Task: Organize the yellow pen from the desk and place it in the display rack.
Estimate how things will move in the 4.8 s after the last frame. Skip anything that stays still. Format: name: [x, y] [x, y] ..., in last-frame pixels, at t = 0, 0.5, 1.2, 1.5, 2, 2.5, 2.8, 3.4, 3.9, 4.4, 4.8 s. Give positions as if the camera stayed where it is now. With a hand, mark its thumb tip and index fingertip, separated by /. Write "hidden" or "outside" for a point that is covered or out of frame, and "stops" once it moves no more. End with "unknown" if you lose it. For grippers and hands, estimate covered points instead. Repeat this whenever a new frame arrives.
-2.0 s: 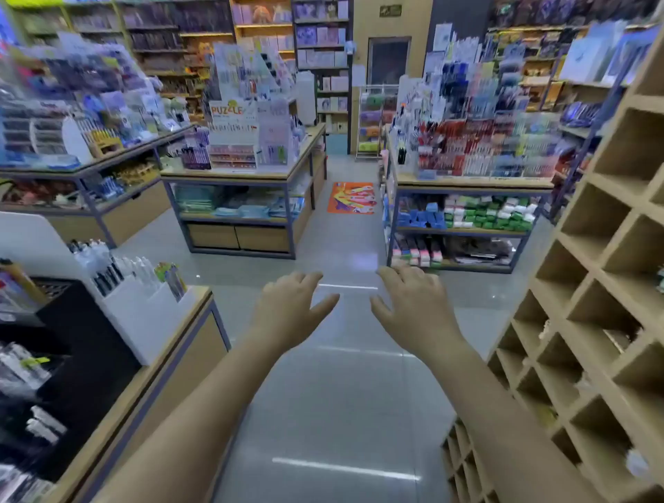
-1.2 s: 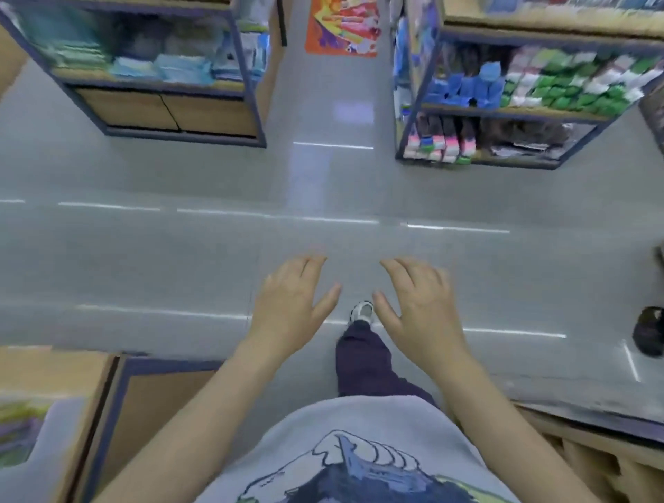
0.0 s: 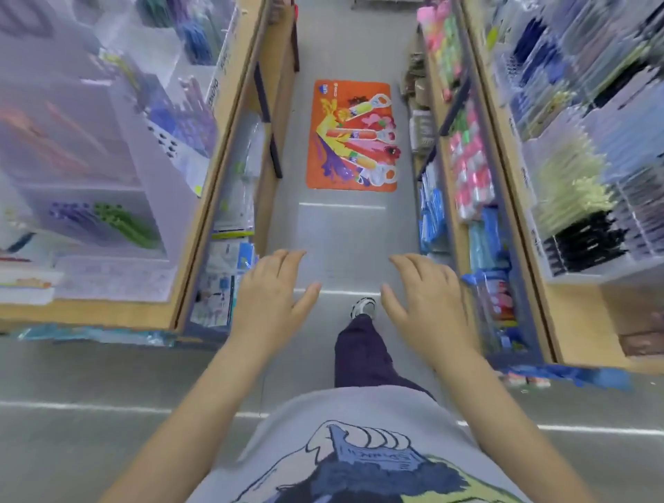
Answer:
left hand: [311, 282]/[295, 258] [332, 60]/[317, 61] outside outside outside outside outside outside outside outside outside
right hand: [389, 285]/[397, 263] [384, 53]/[389, 52] outside outside outside outside outside outside outside outside outside

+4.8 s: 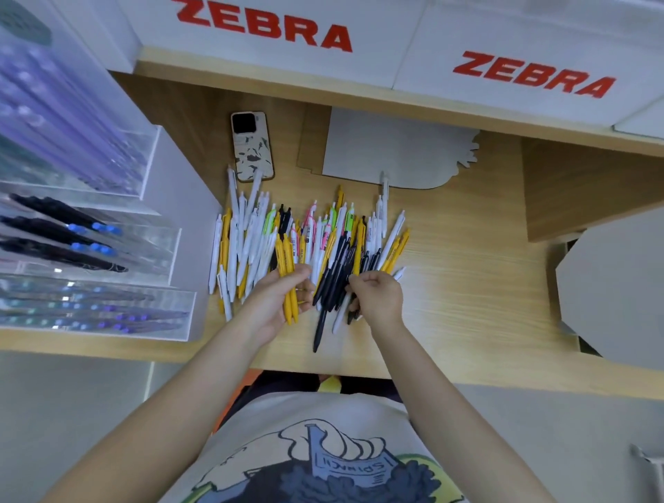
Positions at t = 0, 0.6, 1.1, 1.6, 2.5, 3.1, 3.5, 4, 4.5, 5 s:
yellow pen: [283, 278] [372, 252] [475, 266] [469, 284] [496, 296] stops
yellow pen: [290, 277] [381, 259] [481, 271] [479, 277] [503, 294] stops
yellow pen: [358, 251] [417, 265] [521, 282] [531, 287] [511, 297] stops
white pen: hidden hidden [395, 292] [395, 292] [395, 292] [395, 292] [378, 289] [400, 277] [344, 275] [349, 274]
yellow pen: hidden hidden [396, 259] [396, 259] [396, 259] [396, 259] [390, 255] [405, 260] [401, 261] [355, 278]
left hand: [311, 268]/[314, 269] [414, 260]/[412, 268] [512, 277]/[504, 278] [481, 284]/[485, 287] [492, 299]/[486, 289] [386, 280]/[371, 239] [382, 291]/[357, 238] [383, 284]/[367, 235] [353, 268]/[350, 267] [369, 267]/[370, 266]
right hand: [353, 277]/[355, 283] [444, 289]/[423, 310] [527, 309]/[518, 315] [529, 302]/[525, 310] [512, 307]/[509, 296] [419, 289]/[415, 287] [384, 275]/[383, 268] [407, 262]/[408, 261] [395, 258]/[406, 275] [382, 276]/[383, 284]

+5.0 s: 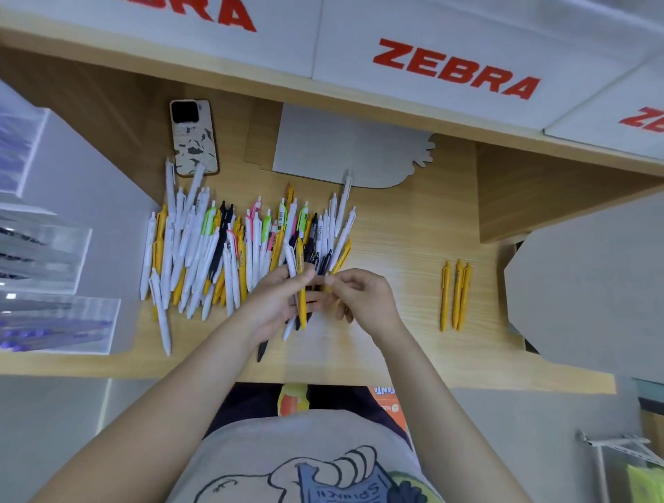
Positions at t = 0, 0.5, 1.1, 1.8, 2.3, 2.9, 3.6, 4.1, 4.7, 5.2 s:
white pen: [293, 278] [257, 296] [267, 298] [295, 303] [279, 299] [335, 289] [396, 278] [379, 277] [378, 271] [411, 286]
yellow pen: [301, 282] [266, 294] [276, 296] [304, 303] [287, 298] [331, 290] [404, 281] [386, 280] [385, 274] [418, 289]
yellow pen: [340, 261] [331, 267] [335, 276] [348, 286] [314, 291] [339, 279] [415, 276] [396, 278] [393, 267] [447, 291]
black pen: hidden [316, 288] [328, 303] [334, 300] [286, 299] [325, 282] [430, 305] [450, 244] [438, 202] [438, 202]
left hand: [315, 270]/[317, 269] [273, 288]/[280, 277] [282, 288]/[290, 279] [319, 305]/[323, 288] [296, 292]/[305, 281] [348, 275]/[358, 263] [418, 267]/[416, 265] [398, 262]/[403, 262] [401, 262]/[400, 256] [425, 286]/[431, 288]
right hand: [327, 279]/[329, 288] [319, 267]/[332, 275] [326, 288]/[339, 288] [335, 283]/[342, 302] [311, 290]/[311, 300] [339, 318]/[349, 304] [472, 322]/[459, 334] [463, 273]/[459, 268] [438, 241]/[431, 240] [455, 286]/[450, 291]

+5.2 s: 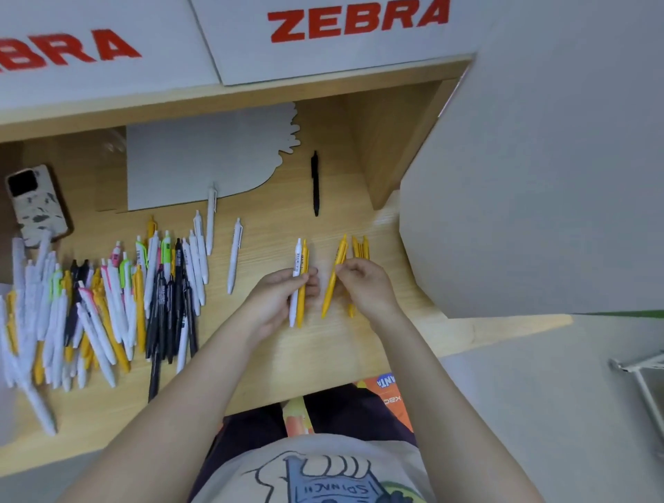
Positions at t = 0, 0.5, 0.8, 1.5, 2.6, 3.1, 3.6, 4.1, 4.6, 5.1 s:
yellow pen: hidden [354, 275] [353, 276] [360, 293] stops
yellow pen: hidden [361, 271] [358, 273] [366, 285] stops
yellow pen: hidden [368, 268] [362, 271] [375, 296] [381, 299] stops
white pen: [296, 282] [325, 273] [327, 277] [319, 298] hidden hidden [274, 278] [274, 278] [279, 291] [282, 293]
yellow pen: [303, 282] [340, 279] [344, 280] [348, 301] stops
yellow pen: [334, 275] [347, 279] [350, 280] [353, 298] stops
bunch of white pens: [205, 249] [205, 249] [205, 249] [205, 249] [208, 249] [216, 250] [217, 257] [232, 277] [254, 279] [265, 297]
left hand: [308, 277]/[318, 276] [339, 272]/[336, 272] [339, 273]/[338, 272] [330, 292]/[322, 293] [192, 302]/[165, 264] [184, 295]/[164, 263] [188, 298]/[165, 264] [189, 293]/[168, 263] [252, 289]/[230, 263] [249, 312]/[244, 289]
right hand: [338, 267]/[335, 273] [363, 272]/[373, 266] [347, 284]/[355, 268] [358, 308]/[373, 293] [229, 265]/[228, 236] [207, 275]/[213, 243] [201, 288]/[193, 260] [212, 317]/[218, 293] [277, 291]/[280, 275] [283, 293]/[281, 272]

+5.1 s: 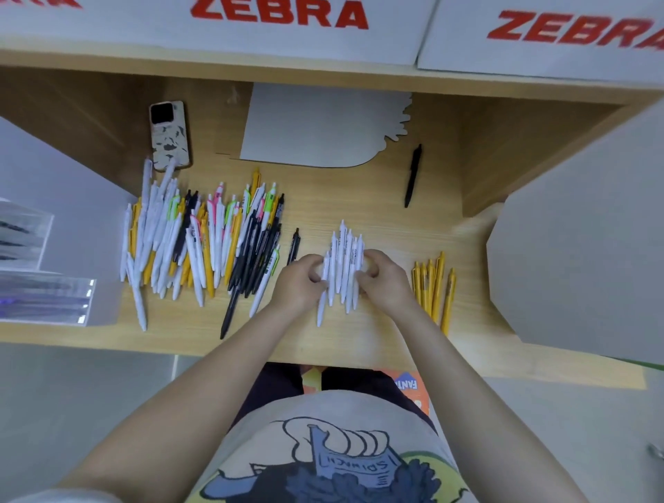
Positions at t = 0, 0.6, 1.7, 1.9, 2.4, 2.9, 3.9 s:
bunch of black pens: [252, 259] [252, 259] [235, 256] [238, 256] [234, 259] [224, 251] [173, 284]
white pen with green clip: [265, 281] [265, 281] [258, 286] [257, 287] [258, 285] [236, 285] [242, 293]
left hand: [323, 279]/[322, 257] [256, 267]/[237, 234] [215, 267]/[205, 226] [216, 266]/[205, 226] [211, 262]/[207, 226] [243, 269]/[249, 239] [205, 279]/[215, 267]
right hand: [360, 271]/[360, 251] [309, 265]/[317, 262] [241, 247]/[267, 249] [238, 249]/[268, 245] [246, 256]/[252, 261] [235, 256]/[234, 271] [278, 243]/[277, 264]

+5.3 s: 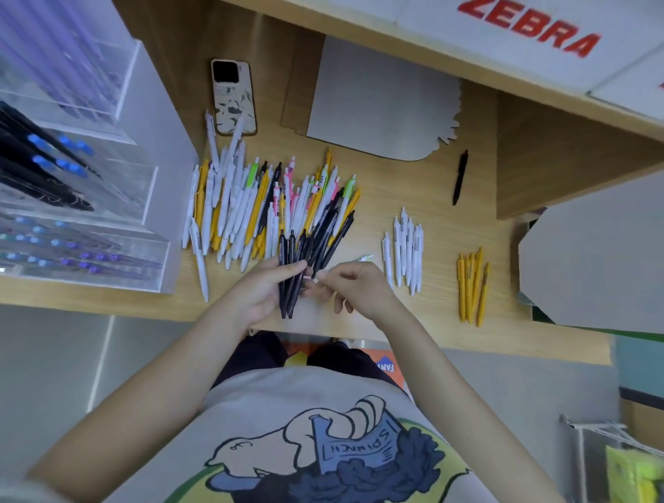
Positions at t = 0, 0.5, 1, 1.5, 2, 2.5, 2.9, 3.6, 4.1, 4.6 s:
bunch of black pens: [290, 274] [270, 261] [270, 250] [276, 248] [278, 251] [280, 255] [273, 259] [267, 260] [274, 258] [278, 257]
left hand: [307, 265]/[310, 264] [284, 252]/[290, 244] [291, 240]/[295, 236] [300, 239]/[302, 241] [295, 246]/[304, 239] [302, 245]/[307, 240] [295, 248]/[300, 252] [286, 245]/[293, 246] [296, 247]/[296, 246] [299, 246]/[297, 242]
right hand: [319, 273]/[323, 291] [311, 227]/[328, 251] [316, 236]/[319, 248] [354, 234]/[354, 248] [335, 235]/[345, 247] [339, 237]/[346, 236] [326, 245]/[327, 256] [305, 249]/[306, 253] [314, 223]/[339, 200] [316, 227]/[327, 219]

